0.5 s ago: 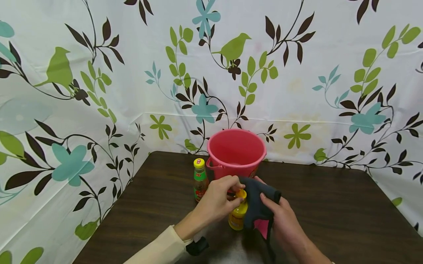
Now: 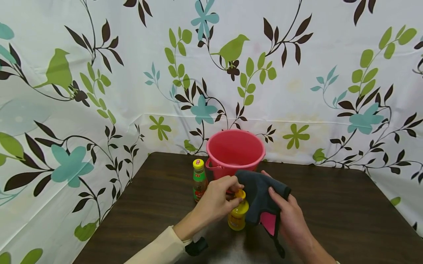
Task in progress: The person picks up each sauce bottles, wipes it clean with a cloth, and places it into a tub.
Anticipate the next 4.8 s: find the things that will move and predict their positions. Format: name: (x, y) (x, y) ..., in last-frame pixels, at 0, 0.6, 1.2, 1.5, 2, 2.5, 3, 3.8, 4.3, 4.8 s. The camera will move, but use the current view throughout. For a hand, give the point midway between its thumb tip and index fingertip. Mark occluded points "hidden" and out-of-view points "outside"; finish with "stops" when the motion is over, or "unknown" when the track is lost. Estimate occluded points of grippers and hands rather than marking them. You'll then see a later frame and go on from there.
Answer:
dark gray and pink cloth: (261, 198) (257, 202) (248, 205) (248, 208) (250, 215) (251, 217) (252, 214) (259, 202) (266, 198) (271, 196)
right hand: (257, 178) (248, 184) (238, 189) (239, 194) (242, 201) (241, 204) (242, 198) (252, 182) (265, 177) (268, 178)

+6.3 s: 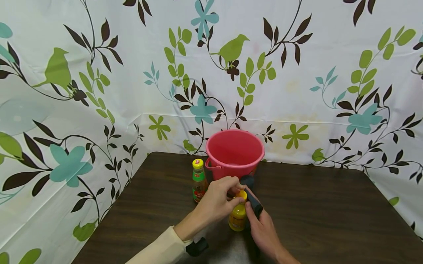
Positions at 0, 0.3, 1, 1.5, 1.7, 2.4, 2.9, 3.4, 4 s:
dark gray and pink cloth: (254, 203) (256, 205) (255, 206) (255, 201) (255, 198) (263, 192) (267, 194) (263, 195) (253, 194)
right hand: (237, 193) (239, 199) (244, 205) (245, 193) (251, 189) (270, 186) (273, 187) (261, 181) (240, 184)

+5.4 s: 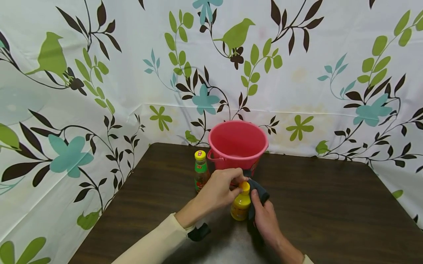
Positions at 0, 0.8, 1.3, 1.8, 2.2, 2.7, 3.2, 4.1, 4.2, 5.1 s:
dark gray and pink cloth: (258, 192) (258, 194) (258, 194) (257, 192) (261, 186) (263, 184) (260, 185) (256, 188) (257, 189) (258, 195)
right hand: (245, 190) (248, 194) (248, 190) (252, 187) (261, 179) (265, 177) (258, 181) (247, 186) (247, 187) (249, 197)

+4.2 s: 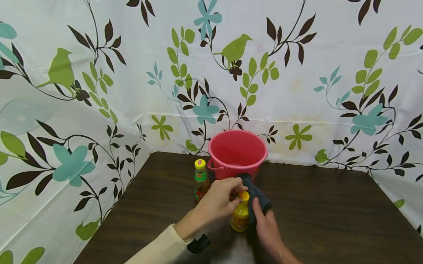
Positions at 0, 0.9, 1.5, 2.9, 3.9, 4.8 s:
dark gray and pink cloth: (256, 197) (259, 204) (258, 199) (269, 198) (334, 210) (325, 221)
right hand: (247, 195) (250, 206) (252, 195) (276, 187) (346, 191) (321, 209)

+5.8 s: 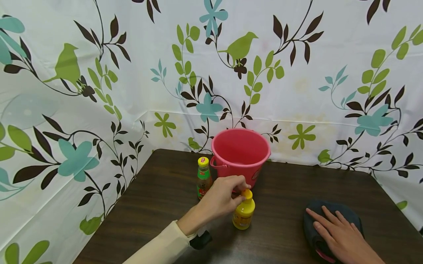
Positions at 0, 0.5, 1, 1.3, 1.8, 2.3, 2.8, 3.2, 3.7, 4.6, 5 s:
dark gray and pink cloth: (331, 224) (329, 226) (341, 222) stops

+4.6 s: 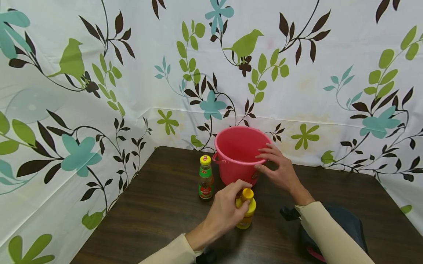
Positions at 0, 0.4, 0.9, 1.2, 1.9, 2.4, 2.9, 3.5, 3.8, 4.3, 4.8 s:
yellow squeeze bottle: (247, 212) (243, 211) (238, 192) (237, 173) (231, 152) (233, 145) (234, 132) (237, 126) (236, 130) (235, 141) (234, 148)
left hand: (244, 195) (240, 194) (237, 172) (236, 145) (228, 122) (231, 113) (232, 102) (235, 98) (234, 103) (233, 119) (232, 129)

